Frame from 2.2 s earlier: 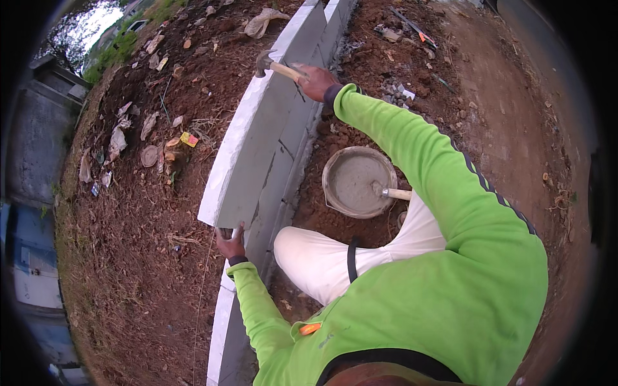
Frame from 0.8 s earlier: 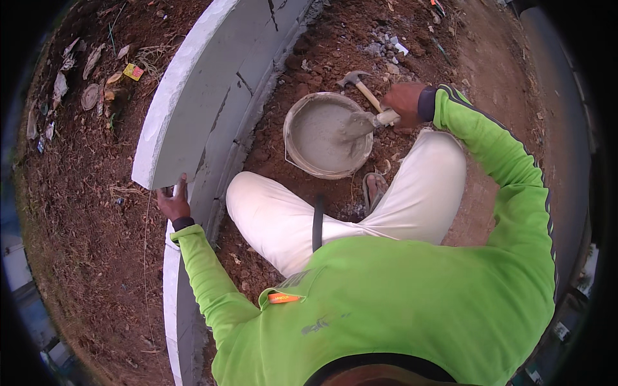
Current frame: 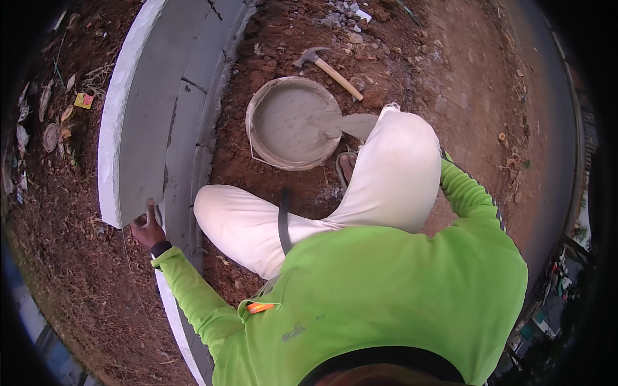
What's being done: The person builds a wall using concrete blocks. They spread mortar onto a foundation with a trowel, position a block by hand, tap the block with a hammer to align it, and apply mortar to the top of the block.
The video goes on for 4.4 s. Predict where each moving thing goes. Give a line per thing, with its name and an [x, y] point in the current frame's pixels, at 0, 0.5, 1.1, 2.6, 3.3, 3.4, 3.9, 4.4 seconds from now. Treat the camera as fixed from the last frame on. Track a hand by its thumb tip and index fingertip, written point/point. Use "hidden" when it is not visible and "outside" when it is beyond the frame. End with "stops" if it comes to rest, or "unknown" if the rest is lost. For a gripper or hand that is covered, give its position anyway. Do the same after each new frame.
mortar trowel: [362, 126] [356, 122] [243, 26] [243, 14] [224, 28] [223, 29] [201, 53] [200, 31]
left hand: [149, 197]/[141, 201] [152, 195]/[141, 196] [153, 200]/[138, 199] [173, 119]/[153, 112] [150, 56]/[134, 33] [152, 54]/[136, 31] [149, 58]/[133, 35] [149, 59]/[133, 36]
right hand: [396, 140]/[395, 128] [406, 133]/[404, 124] [244, 26]/[243, 35] [231, 34]/[235, 34] [217, 44]/[220, 47] [214, 44]/[218, 47] [196, 70]/[210, 69] [191, 45]/[201, 46]

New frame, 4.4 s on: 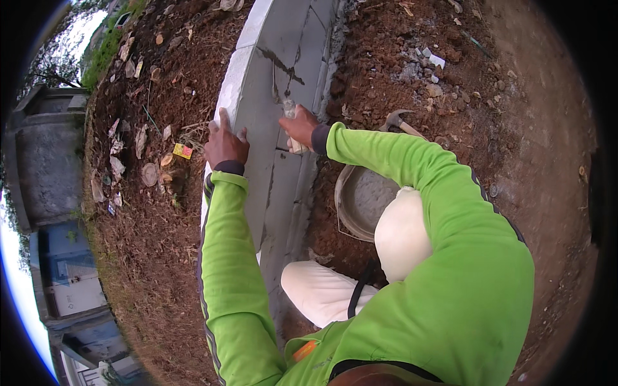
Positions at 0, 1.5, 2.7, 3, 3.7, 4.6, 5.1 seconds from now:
mortar trowel: [284, 102] [405, 137] [312, 165] [292, 144] [271, 216] [315, 94] [280, 114]
right hand: [278, 117]/[288, 114] [433, 157]/[426, 135] [339, 154]/[326, 144] [313, 123]/[298, 123] [287, 203]/[284, 200] [314, 89]/[312, 104] [277, 111]/[276, 123]

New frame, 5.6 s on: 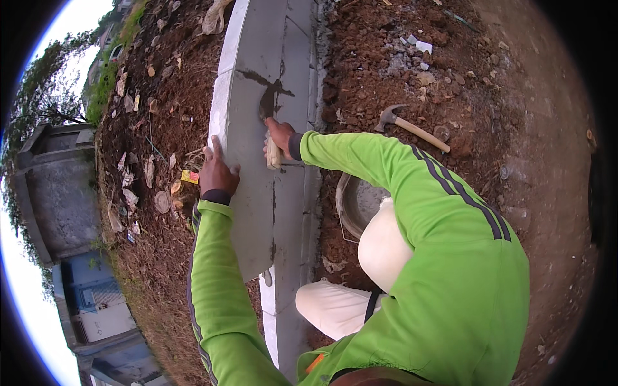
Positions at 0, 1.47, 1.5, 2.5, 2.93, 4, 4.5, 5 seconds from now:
mortar trowel: [269, 118] [452, 148] [455, 148] [463, 167] [453, 147] [465, 187] [440, 180] [464, 182]
left hand: [234, 168]/[211, 135] [231, 166]/[203, 142] [231, 164]/[200, 141] [350, 227]/[351, 232] [352, 228]/[348, 223] [348, 217]/[333, 211] [349, 216]/[347, 226] [347, 216]/[347, 227]
right hand: [266, 120]/[268, 133] [477, 172]/[472, 152] [477, 170]/[473, 150] [478, 163]/[479, 150] [469, 163]/[477, 160] [466, 197]/[464, 185] [464, 188]/[460, 175] [475, 203]/[468, 189]

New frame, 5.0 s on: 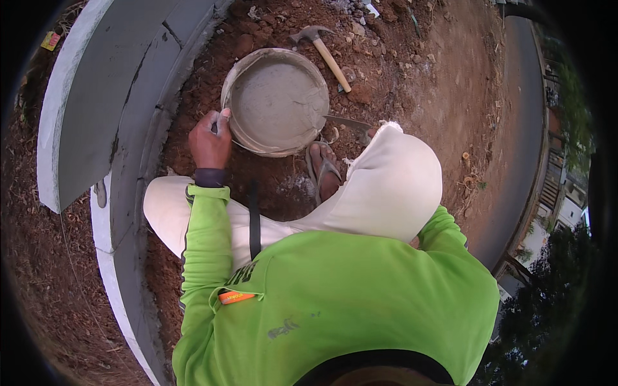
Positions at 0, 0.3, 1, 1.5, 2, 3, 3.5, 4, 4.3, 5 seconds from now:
mortar trowel: [355, 124] [311, 135] [345, 143] [347, 73] [351, 87] [317, 72] [267, 98] [279, 149] [256, 184] [162, 248]
bucket of mortar: [275, 102] [275, 102] [275, 102] [275, 102] [275, 102] [272, 105] [261, 141] [222, 227] [208, 224] [192, 227]
left hand: [227, 110]/[219, 126] [225, 111]/[216, 128] [226, 108]/[218, 123] [225, 106]/[221, 118] [233, 102]/[229, 113] [337, 206]/[335, 204] [308, 365]/[301, 356] [204, 382]/[204, 374] outside/[196, 380] [181, 338]/[175, 323]
right hand: [359, 147]/[358, 132] [332, 135]/[326, 123] [362, 137]/[361, 126] [373, 95]/[367, 76] [365, 114]/[365, 101] [304, 104]/[302, 103] [256, 129]/[261, 129] [245, 186]/[265, 180] [222, 204]/[241, 207] [161, 271]/[165, 261]

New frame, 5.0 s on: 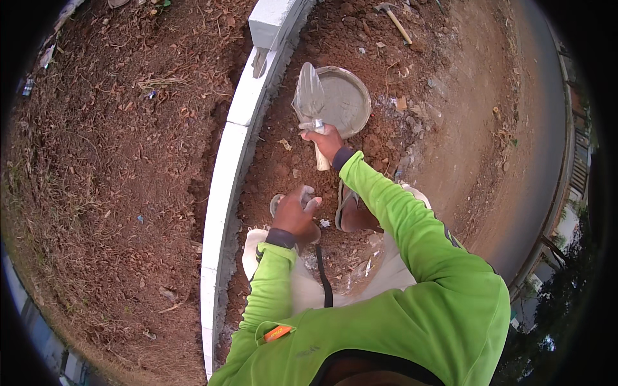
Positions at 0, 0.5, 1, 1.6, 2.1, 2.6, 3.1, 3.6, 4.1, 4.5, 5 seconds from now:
mortar trowel: [312, 111] [372, 88] [357, 116] [360, 104] [251, 110] [244, 148] [246, 121] [304, 124] [354, 103] [363, 98] [243, 110]
left hand: [317, 201]/[308, 191] [280, 200]/[269, 182] [300, 213]/[292, 193] [310, 217]/[300, 195] [320, 218]/[315, 196] [307, 229]/[302, 208] [308, 238]/[303, 216] [317, 230]/[318, 205] [324, 227]/[325, 202] [320, 223]/[319, 198] [336, 230]/[336, 208]
right hand: [306, 133]/[305, 130] [386, 98]/[394, 93] [365, 116]/[376, 100] [376, 117]/[376, 114] [264, 106]/[254, 118] [252, 143]/[243, 158] [252, 121]/[241, 136] [316, 128]/[315, 131] [367, 111]/[374, 108] [378, 107]/[378, 105] [267, 108]/[262, 90]

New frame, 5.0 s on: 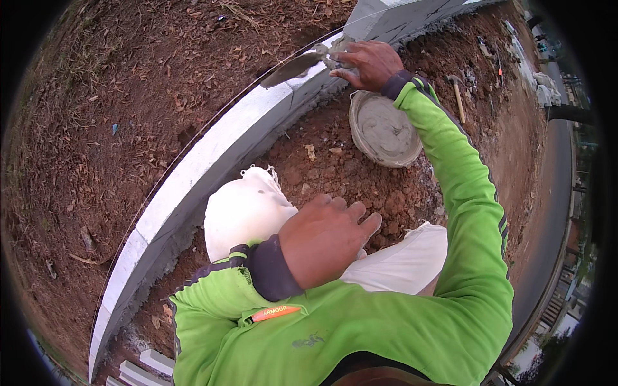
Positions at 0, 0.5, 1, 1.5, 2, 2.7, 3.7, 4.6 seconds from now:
mortar trowel: [309, 64] [306, 64] [314, 61] [331, 54] [314, 83] [422, 127] [272, 104] [271, 91]
left hand: [356, 254]/[372, 218] [352, 254]/[369, 222] [350, 258]/[368, 221] [341, 260]/[360, 221] [338, 257]/[360, 219] [336, 250]/[359, 210] [359, 247]/[367, 223] [356, 254]/[366, 228]
right hand: [336, 75]/[340, 58] [336, 72]/[331, 57] [344, 67]/[339, 54] [360, 66]/[357, 51] [317, 117]/[326, 98] [435, 149]/[440, 147] [296, 111]/[302, 95] [298, 96]/[294, 80]

